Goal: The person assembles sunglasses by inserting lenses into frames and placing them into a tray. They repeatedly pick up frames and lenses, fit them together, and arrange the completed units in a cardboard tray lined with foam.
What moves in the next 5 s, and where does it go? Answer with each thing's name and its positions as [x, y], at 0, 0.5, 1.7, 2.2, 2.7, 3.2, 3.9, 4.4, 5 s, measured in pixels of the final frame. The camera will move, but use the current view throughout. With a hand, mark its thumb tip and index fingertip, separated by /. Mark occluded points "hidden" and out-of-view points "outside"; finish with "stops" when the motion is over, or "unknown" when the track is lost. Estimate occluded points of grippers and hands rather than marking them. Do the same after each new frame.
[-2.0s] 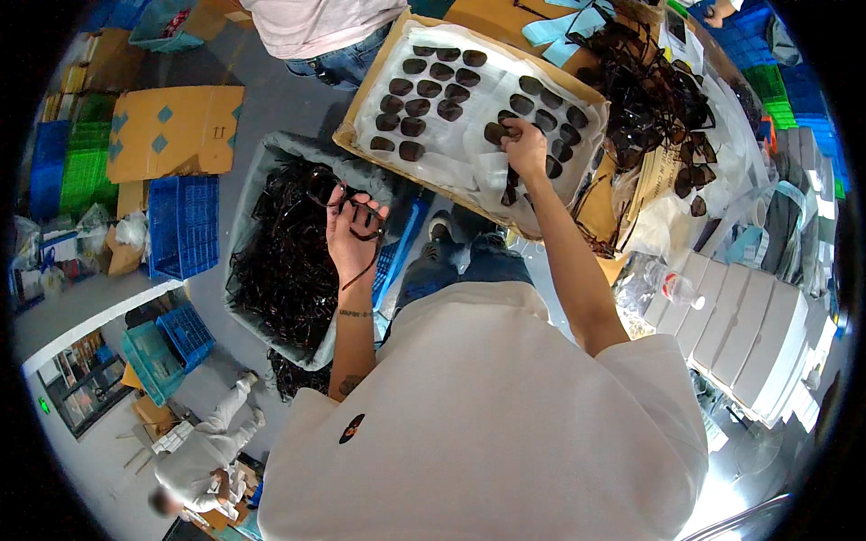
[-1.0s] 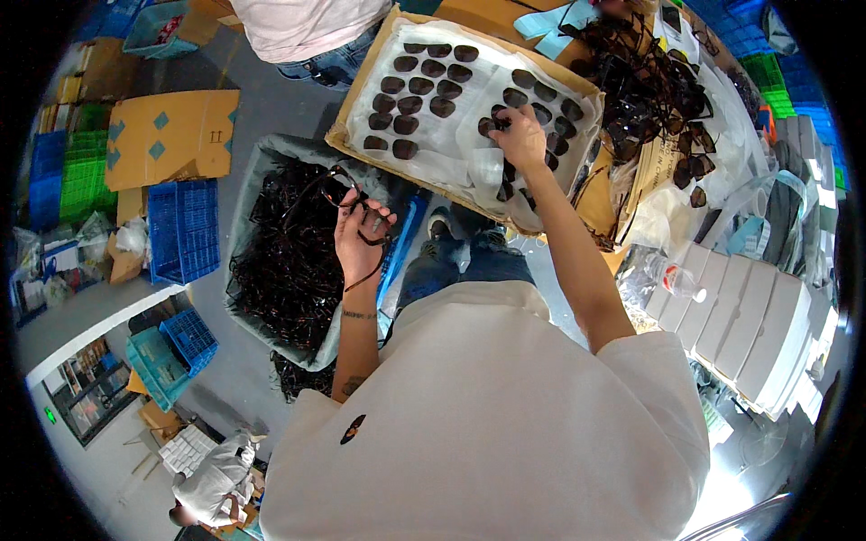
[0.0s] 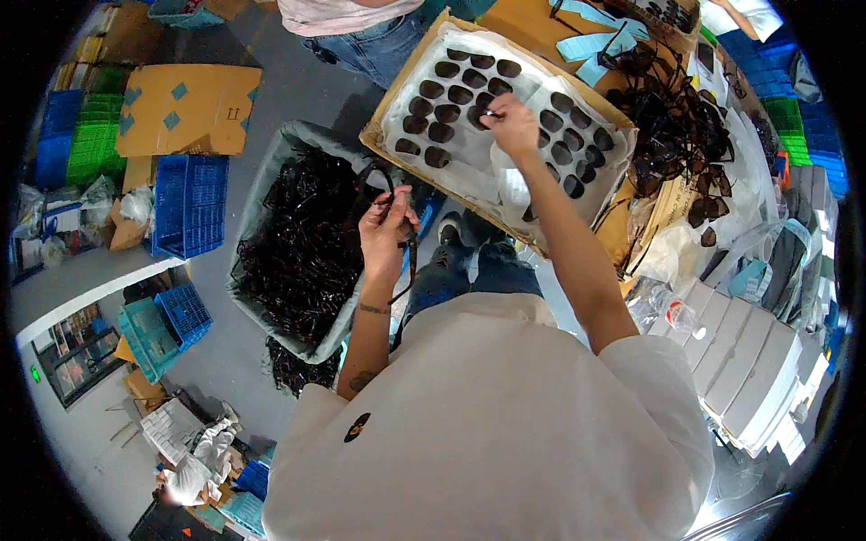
dark sunglasses frame: [388, 200] [379, 200] [608, 251] hidden hidden hidden hidden hidden hidden
dark brown sunglasses frame: [706, 210] [706, 210] [706, 210] [709, 183] [738, 184] [765, 235] [572, 225] [407, 187] [385, 227]
dark sunglass lens: [482, 118] [529, 149] [529, 150] [529, 150] [529, 150] [529, 150] [529, 150] hidden hidden
dark sunglass lens: hidden hidden hidden hidden hidden hidden hidden [549, 172] [466, 136]
left hand: [401, 196]/[408, 191] [389, 192]/[400, 187] [618, 237]/[611, 207] [585, 269]/[615, 251] [645, 269]/[654, 243] [638, 248]/[640, 230] [577, 235]/[587, 218] [397, 180]/[422, 180] [380, 219]/[397, 218]
right hand: [481, 119]/[493, 109] [532, 147]/[540, 142] [620, 254]/[624, 242] [708, 192]/[711, 184] [752, 200]/[760, 191] [776, 233]/[770, 226] [557, 229]/[564, 213] [531, 173]/[538, 152] [471, 136]/[478, 129]

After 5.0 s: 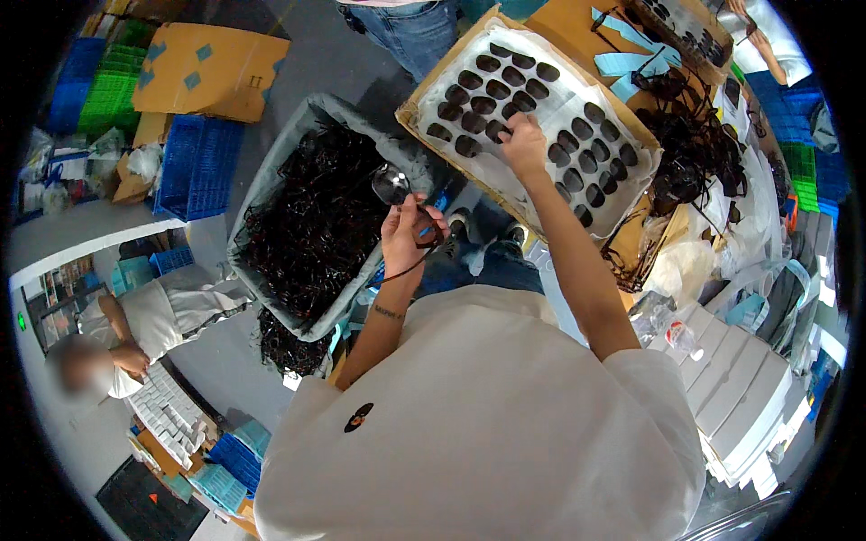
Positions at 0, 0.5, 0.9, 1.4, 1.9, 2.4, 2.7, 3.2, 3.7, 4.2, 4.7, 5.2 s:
dark brown sunglasses frame: [410, 206] [550, 208] [564, 220] [554, 163] [543, 211] [560, 197] [674, 235] [656, 279] hidden hidden hidden hidden
dark brown sunglasses frame: hidden hidden hidden hidden hidden hidden hidden hidden hidden [708, 158] [728, 254] [659, 257]
dark sunglass lens: hidden hidden hidden [577, 181] [539, 159] [565, 157] hidden hidden hidden hidden hidden hidden
left hand: [407, 196]/[423, 199] [494, 167]/[520, 171] [547, 220]/[559, 205] [536, 157]/[545, 163] [534, 214]/[507, 217] [541, 181]/[531, 194] [633, 229]/[622, 216] [633, 271]/[632, 262] [614, 280]/[609, 259] [636, 274]/[644, 253] [648, 251]/[648, 234] [662, 270]/[659, 268]
right hand: [504, 132]/[511, 126] [540, 220]/[534, 202] [540, 221]/[542, 213] [577, 186]/[575, 192] [540, 164]/[546, 155] [574, 160]/[580, 161] [669, 268]/[704, 254] [701, 245]/[707, 243] [718, 180]/[721, 173] [711, 154]/[715, 145] [728, 251]/[737, 251] [638, 270]/[641, 257]

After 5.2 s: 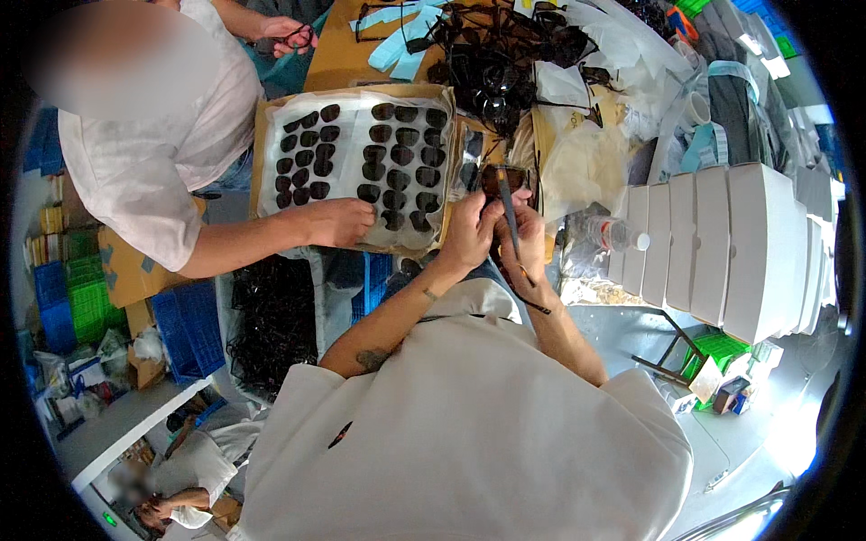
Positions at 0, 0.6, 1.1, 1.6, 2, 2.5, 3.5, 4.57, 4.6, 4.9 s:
dark brown sunglasses frame: [502, 185] [521, 178] [459, 163] [380, 221] [382, 245] [377, 256] [388, 265] [378, 211] [367, 219] [348, 280]
dark sunglass lens: hidden hidden [518, 179] [407, 174] [393, 180] [374, 192] [352, 198] hidden hidden hidden
dark sunglass lens: hidden hidden hidden hidden hidden hidden hidden [472, 208] [470, 205] [369, 191]
left hand: [504, 197]/[510, 195] [522, 192]/[520, 190] [457, 167]/[485, 162] [375, 233]/[374, 200] [368, 263]/[378, 231] [357, 264]/[370, 246] [385, 270]/[371, 260] [381, 206]/[409, 203] [375, 213]/[400, 210] [318, 276]/[366, 266]
right hand: [493, 213]/[489, 199] [511, 195]/[507, 186] [524, 188]/[525, 178] [420, 173]/[420, 163] [407, 179]/[408, 171] [382, 211]/[388, 199] [415, 266]/[386, 248] [466, 216]/[462, 194] [465, 213]/[463, 195] [373, 196]/[373, 187]

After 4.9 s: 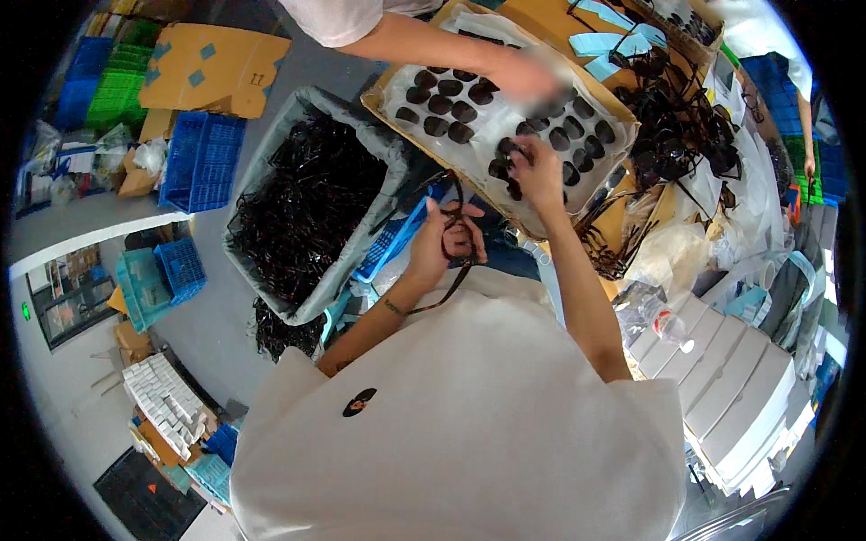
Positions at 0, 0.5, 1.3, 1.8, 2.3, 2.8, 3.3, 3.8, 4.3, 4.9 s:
dark brown sunglasses frame: [456, 220] [422, 200] [603, 253] hidden hidden hidden hidden hidden hidden hidden
thin white foam sheet: [758, 187] [758, 187] [758, 187] [764, 194] [793, 196] [542, 119] [500, 116] [498, 105] [509, 107] [501, 108]
dark sunglass lens: [511, 149] [493, 124] [513, 125] [513, 125] [513, 125] hidden hidden hidden hidden hidden
left hand: [429, 198]/[479, 217] [427, 188]/[444, 194] [592, 274]/[609, 249] [602, 267]/[612, 245] [688, 137]/[703, 158] [486, 90]/[479, 62] [453, 84]/[430, 60] [433, 83]/[420, 51] [478, 97]/[476, 60] [470, 102]/[458, 63]
right hand: [512, 155]/[515, 147] [505, 127]/[518, 128] [606, 235]/[610, 225] [760, 195]/[768, 193] [739, 182]/[753, 185] [604, 152]/[631, 131] [567, 150]/[586, 125] [543, 166]/[555, 149] [543, 180]/[567, 159] [528, 139]/[565, 118]

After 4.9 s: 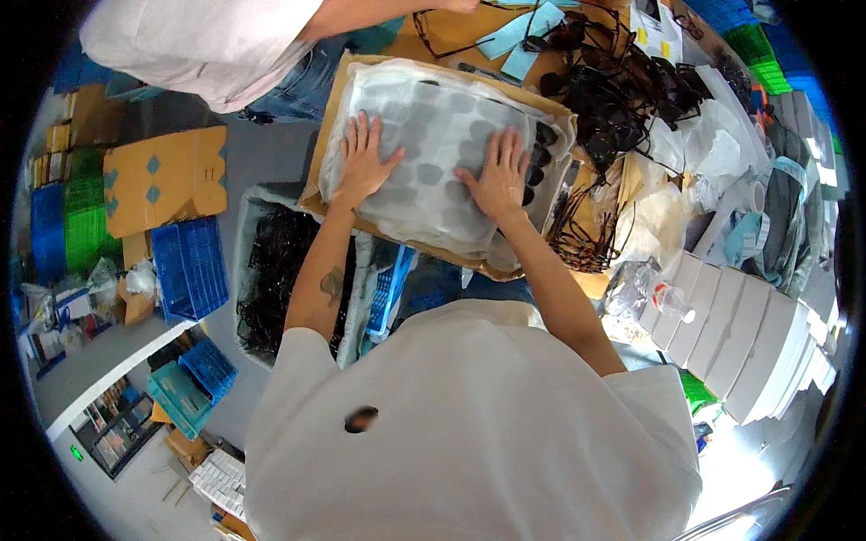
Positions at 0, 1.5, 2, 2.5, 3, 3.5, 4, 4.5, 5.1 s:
thin white foam sheet: [714, 142] [723, 136] [722, 136] [797, 246] [677, 254] [580, 215] [506, 159] [498, 155] [489, 173]
left hand: [402, 152]/[377, 116] [451, 208]/[443, 156] [495, 192]/[485, 157] [625, 227]/[622, 177] [618, 229]/[601, 225] [494, 230]/[493, 204] [494, 213]/[504, 168] [481, 207]/[490, 166] [520, 182]/[539, 146]
right hand: [470, 169]/[499, 133] [706, 143]/[723, 146] [725, 145]/[735, 155] [793, 280]/[793, 273] [722, 259]/[714, 243] [652, 201]/[652, 192] [564, 142]/[574, 129] [497, 227]/[506, 191] [475, 274]/[477, 264]

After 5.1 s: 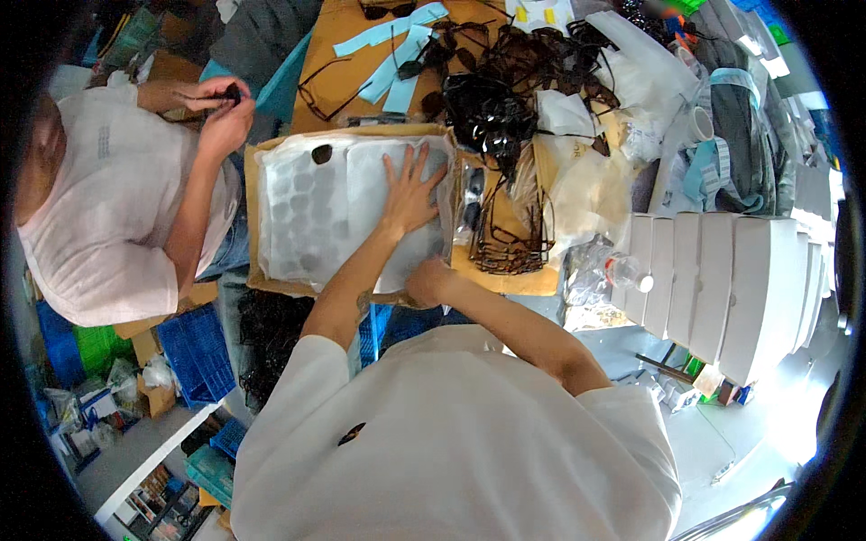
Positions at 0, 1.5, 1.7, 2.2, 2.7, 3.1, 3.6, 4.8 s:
tortoiseshell sunglasses frame: hidden [537, 246] [525, 263] [378, 249] [304, 342] [305, 362] [313, 312] [277, 294]
dark sunglass lens: hidden hidden hidden [486, 225] [384, 198] [382, 160] hidden [360, 178]
left hand: [439, 205]/[445, 166] [539, 260]/[551, 244] [531, 277]/[530, 264] [370, 253]/[390, 254] [290, 347]/[310, 349] [287, 365]/[305, 364] [319, 330]/[323, 328] [271, 293]/[275, 274]
right hand: [411, 306]/[416, 296] [534, 265]/[528, 255] [515, 271]/[511, 261] [482, 231]/[483, 226] [394, 199]/[396, 188] [384, 156]/[387, 149] [341, 256]/[317, 218] [363, 207]/[363, 193]

